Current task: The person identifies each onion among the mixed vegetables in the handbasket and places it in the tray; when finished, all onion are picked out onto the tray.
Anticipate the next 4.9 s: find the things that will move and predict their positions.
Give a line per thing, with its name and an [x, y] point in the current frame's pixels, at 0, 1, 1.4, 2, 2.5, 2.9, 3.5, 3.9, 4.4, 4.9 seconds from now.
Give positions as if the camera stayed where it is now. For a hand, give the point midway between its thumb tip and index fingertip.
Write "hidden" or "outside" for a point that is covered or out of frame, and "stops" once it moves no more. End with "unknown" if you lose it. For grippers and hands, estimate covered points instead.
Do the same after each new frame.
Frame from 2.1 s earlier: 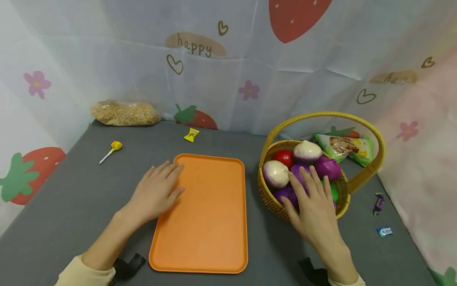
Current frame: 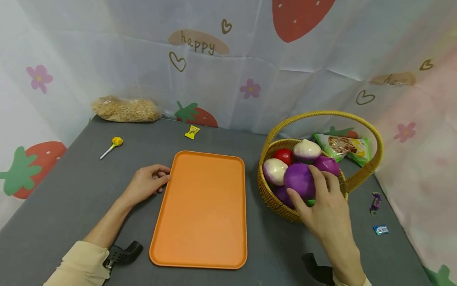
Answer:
purple onion: [300, 182] [228, 229] stops
white and purple onion: [275, 172] [275, 172] [275, 172] [275, 172] [275, 172] [275, 172] [274, 170] [275, 171] [266, 191] [258, 225]
right hand: [292, 177] [223, 224] [223, 224] [221, 223] [248, 188] [266, 166] [265, 169] [266, 170] [257, 192] [251, 223]

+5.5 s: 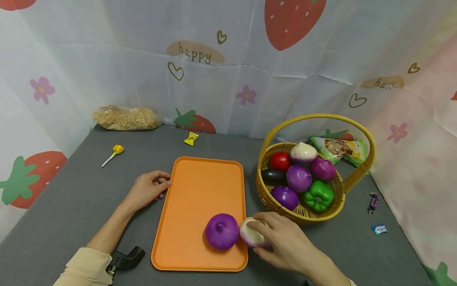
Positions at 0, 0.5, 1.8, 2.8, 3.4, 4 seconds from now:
white and purple onion: [253, 232] [234, 227] [226, 220] stops
right hand: [247, 231] [231, 227] [224, 221] [255, 180] [288, 142] [287, 149]

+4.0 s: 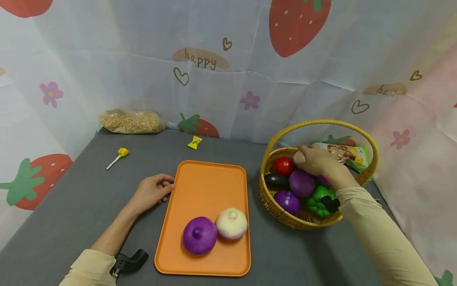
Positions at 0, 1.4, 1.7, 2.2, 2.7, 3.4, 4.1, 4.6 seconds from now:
white and purple onion: [301, 158] [282, 197] [259, 231] [246, 243] [239, 236] [233, 225] [232, 221] [231, 218]
right hand: [290, 154] [276, 197] [255, 230] [244, 243] [237, 233] [232, 223] [234, 218] [233, 216]

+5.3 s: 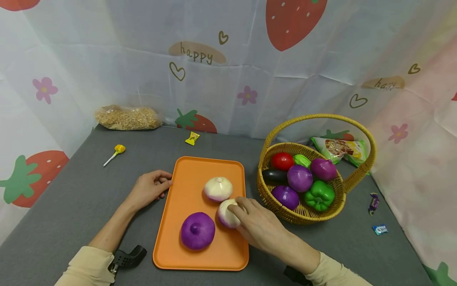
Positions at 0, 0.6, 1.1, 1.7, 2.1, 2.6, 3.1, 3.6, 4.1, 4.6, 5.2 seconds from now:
magenta onion: [323, 170] [323, 170] [323, 170] [323, 170] [318, 169] [320, 165] [296, 173] [254, 216] [243, 229] [241, 229] [235, 221]
right hand: [231, 211] [243, 194] [288, 149] [304, 156] [304, 168] [308, 161] [288, 168] [250, 215] [241, 230] [238, 229] [233, 221]

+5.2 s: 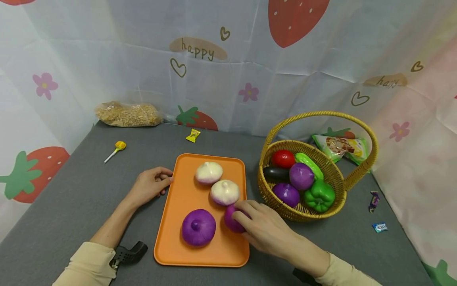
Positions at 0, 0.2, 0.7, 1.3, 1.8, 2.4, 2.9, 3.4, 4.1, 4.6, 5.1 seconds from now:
magenta onion: [236, 218] [236, 218] [233, 214] [233, 208] [232, 207] [232, 207] [232, 210] stops
right hand: [234, 218] [234, 219] [235, 214] [234, 208] [233, 206] [233, 206] [232, 208] [232, 209] [265, 171] [280, 158] [281, 170]

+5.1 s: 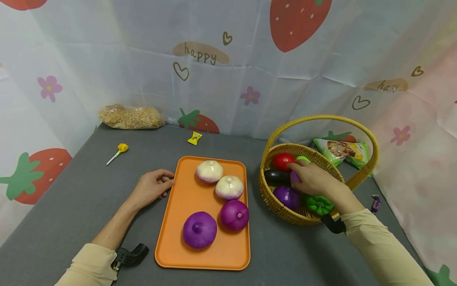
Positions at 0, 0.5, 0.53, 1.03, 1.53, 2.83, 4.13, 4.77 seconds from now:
light purple onion: [299, 179] [300, 179] [300, 179] [299, 172] [287, 174] [249, 225] [234, 217] [233, 216]
right hand: [282, 172] [284, 177] [284, 177] [285, 169] [274, 170] [238, 222] [233, 218] [233, 214]

